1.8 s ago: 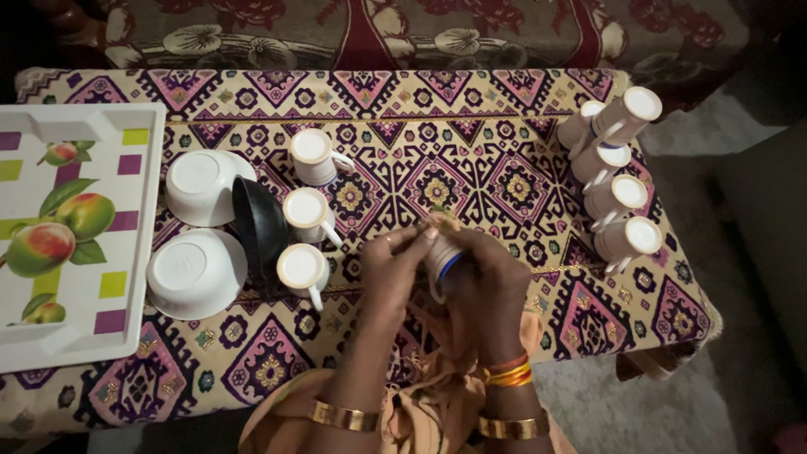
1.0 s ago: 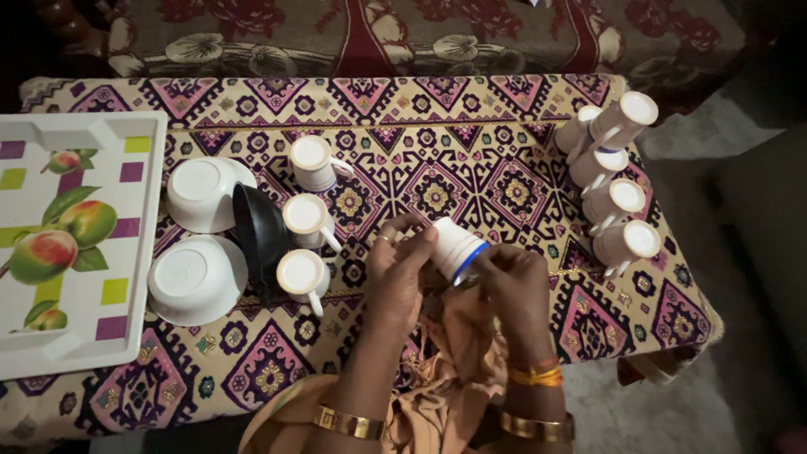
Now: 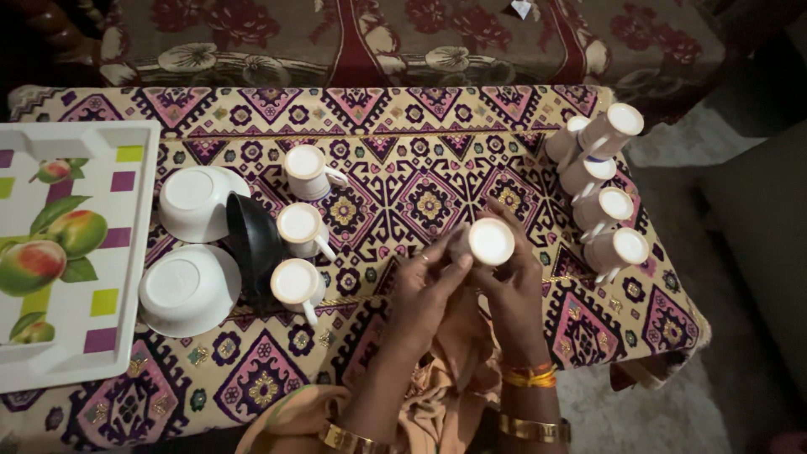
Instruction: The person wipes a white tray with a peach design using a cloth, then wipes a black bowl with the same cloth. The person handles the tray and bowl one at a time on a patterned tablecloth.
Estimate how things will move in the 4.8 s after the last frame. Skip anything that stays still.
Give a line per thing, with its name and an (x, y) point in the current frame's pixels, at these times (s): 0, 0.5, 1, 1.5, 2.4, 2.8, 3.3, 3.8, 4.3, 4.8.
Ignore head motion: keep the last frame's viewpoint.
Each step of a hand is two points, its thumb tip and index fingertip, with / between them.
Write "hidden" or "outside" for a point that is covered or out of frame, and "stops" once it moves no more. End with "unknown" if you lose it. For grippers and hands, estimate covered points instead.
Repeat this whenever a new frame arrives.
white mug with blue rim: (485, 245) (494, 230) (662, 176) (637, 175) (629, 180) stops
white mug with blue rim: (617, 250) (617, 250) (617, 250) (617, 250) (623, 244) (651, 263) (686, 120) (668, 126) (665, 122) (660, 123)
left hand: (470, 261)/(464, 233) (459, 254)/(439, 217) (453, 239)/(433, 217) (453, 239)/(428, 221) (450, 240)/(428, 223) (451, 240)/(428, 225) (453, 240)/(433, 227) stops
right hand: (471, 264)/(481, 219) (497, 234)/(530, 206) (647, 164)/(703, 165) (621, 165)/(686, 162) (617, 250)/(673, 233) (647, 254)/(701, 247) (678, 113)/(752, 93) (659, 121)/(728, 98) (653, 120)/(719, 97) (792, 105)/(788, 93)

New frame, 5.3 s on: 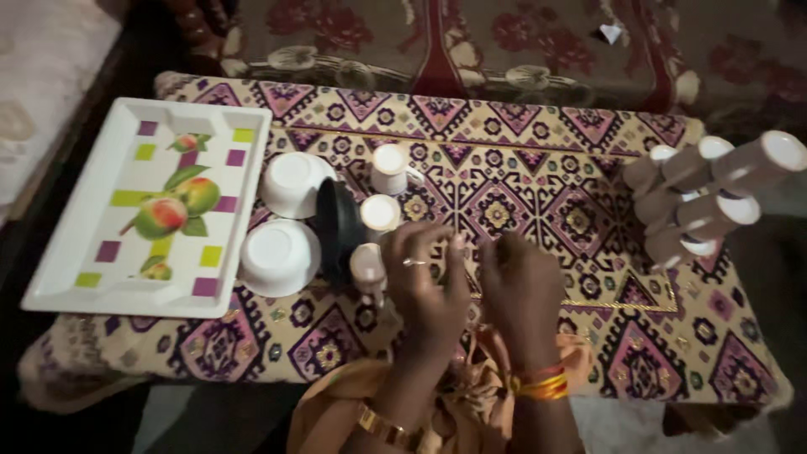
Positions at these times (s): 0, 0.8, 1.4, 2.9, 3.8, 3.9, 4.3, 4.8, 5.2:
white tray with peach design: (161, 206) (153, 204) (173, 191) (536, 231) (532, 239) (528, 235) (526, 229) (527, 228) (523, 223)
orange cloth: (485, 385) (485, 385) (485, 385) (562, 435) (510, 401) (505, 398) (611, 307) (498, 318) (497, 314)
left hand: (456, 238)/(445, 237) (201, 262)/(131, 304) (197, 257)/(179, 253) (543, 387)/(535, 389) (466, 292)/(451, 284) (463, 289)/(448, 277) (460, 285)/(444, 257) (464, 285)/(437, 234) (463, 278)/(436, 231)
right hand: (487, 243)/(501, 260) (410, 265)/(420, 243) (429, 263)/(438, 240) (618, 291)/(632, 262) (523, 390)/(520, 372) (536, 399)/(522, 369) (712, 274)/(708, 247) (478, 207)/(469, 176) (511, 192)/(506, 161)

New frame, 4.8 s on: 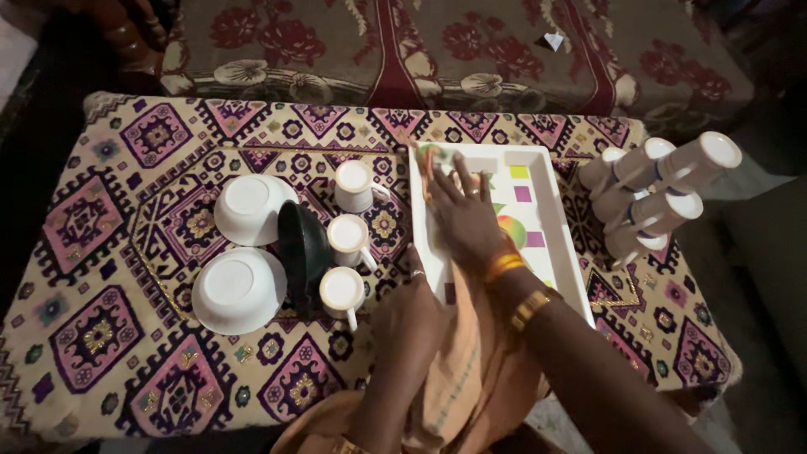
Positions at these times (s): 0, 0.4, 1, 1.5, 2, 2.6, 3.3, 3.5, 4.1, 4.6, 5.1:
orange cloth: (479, 340) (479, 338) (486, 335) (484, 331) (478, 348) (468, 330) (476, 347) (469, 342) (490, 383) (482, 396) (498, 407)
left hand: (437, 303)/(404, 252) (435, 296)/(402, 249) (427, 296)/(402, 246) (429, 295)/(400, 246) (450, 302)/(404, 262) (428, 293)/(399, 246) (428, 297)/(417, 285) (424, 296)/(409, 263) (415, 270)/(413, 276) (414, 265)/(411, 279) (406, 258)/(414, 258)
right hand: (442, 219)/(429, 188) (473, 201)/(465, 170) (476, 183)/(489, 150) (487, 189)/(520, 154) (456, 241)/(440, 199) (478, 189)/(463, 157) (422, 225)/(432, 187) (408, 195)/(423, 162) (440, 352)/(439, 301) (486, 393)/(483, 348) (556, 363)/(544, 335)

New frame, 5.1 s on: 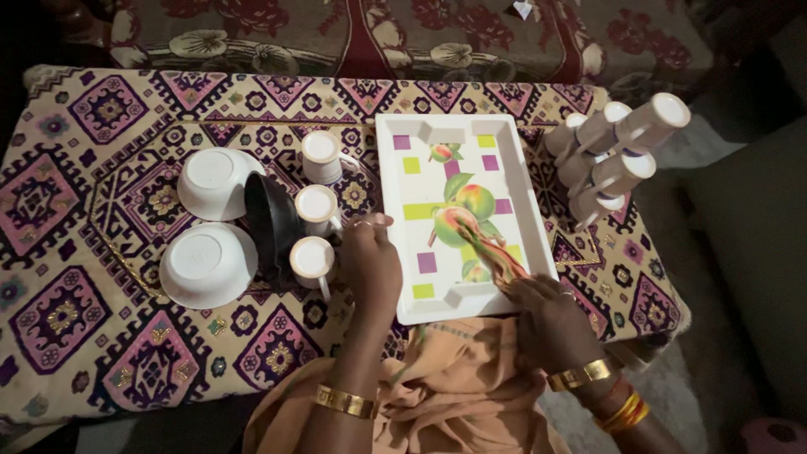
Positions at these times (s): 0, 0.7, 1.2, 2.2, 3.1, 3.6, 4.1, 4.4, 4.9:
orange cloth: (469, 359) (466, 354) (469, 356) (508, 335) (476, 348) (455, 325) (469, 345) (446, 325) (459, 313)
left hand: (380, 223)/(388, 224) (408, 224)/(412, 229) (433, 236)/(435, 245) (499, 268)/(481, 219) (414, 255)/(387, 204) (409, 251)/(386, 204) (411, 249)/(423, 214) (436, 258)/(437, 246) (421, 252)/(397, 207)
right hand: (523, 319)/(513, 294) (480, 220)/(463, 222) (456, 249)/(451, 248) (744, 354)/(757, 336) (451, 239)/(444, 221) (413, 196)/(395, 145) (450, 277)/(455, 271) (446, 210)/(445, 206) (463, 174)/(468, 162)

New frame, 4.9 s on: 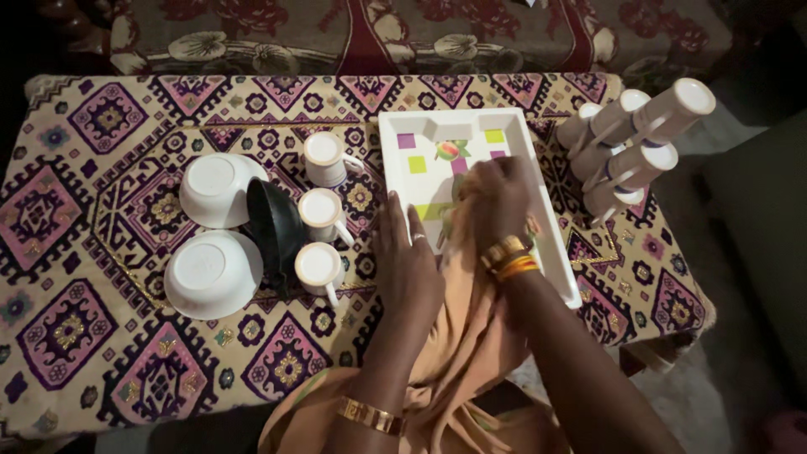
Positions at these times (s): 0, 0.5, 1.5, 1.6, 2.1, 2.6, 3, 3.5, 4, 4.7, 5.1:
white tray with peach design: (473, 211) (476, 206) (473, 205) (473, 205) (473, 206) (474, 205) (474, 205) (477, 208) (475, 208) (470, 215) (473, 228)
orange cloth: (477, 315) (460, 331) (470, 292) (471, 292) (471, 289) (471, 285) (471, 288) (474, 307) (457, 321) (459, 356) (480, 400)
left hand: (435, 253)/(408, 208) (425, 254)/(398, 204) (425, 258)/(397, 206) (433, 261)/(397, 206) (437, 259)/(397, 205) (438, 256)/(395, 203) (429, 256)/(399, 204) (438, 238)/(396, 203) (441, 220)/(396, 202) (416, 210)/(388, 197) (427, 228)/(383, 194)
right hand: (476, 170)/(481, 157) (432, 235)/(422, 209) (474, 158)/(475, 152) (481, 156)/(482, 148) (485, 144)/(483, 132) (493, 142)/(497, 127) (477, 143)/(478, 137) (464, 162)/(469, 145) (413, 162)/(407, 137) (440, 294)/(434, 239) (526, 372)/(501, 301)

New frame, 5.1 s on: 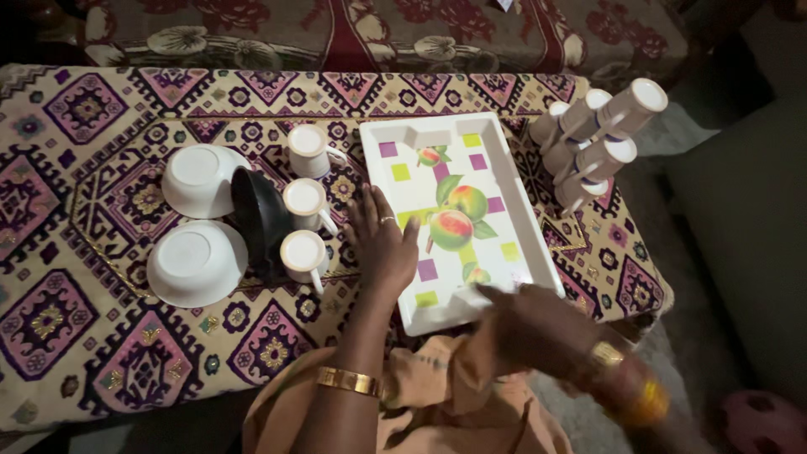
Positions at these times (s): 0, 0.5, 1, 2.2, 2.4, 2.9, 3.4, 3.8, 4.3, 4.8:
white tray with peach design: (454, 217) (459, 215) (456, 213) (454, 208) (454, 208) (457, 207) (458, 207) (457, 207) (454, 209) (455, 199)
orange cloth: (460, 372) (476, 379) (473, 346) (473, 349) (468, 353) (469, 350) (474, 348) (474, 349) (467, 346) (433, 293)
left hand: (412, 217)/(371, 186) (400, 227)/(385, 221) (398, 233)/(384, 233) (395, 230)/(381, 231) (397, 230)/(382, 232) (396, 228)/(383, 227) (393, 227)/(386, 227) (392, 227)/(387, 232) (391, 227)/(384, 227) (395, 235)/(382, 234)
right hand: (502, 346)/(479, 283) (451, 427)/(442, 406) (413, 317)/(400, 286) (471, 296)/(459, 282) (472, 301)/(459, 280) (428, 311)/(410, 290) (412, 303)/(400, 277) (420, 311)/(408, 283) (417, 309)/(408, 283) (391, 183)/(383, 153)

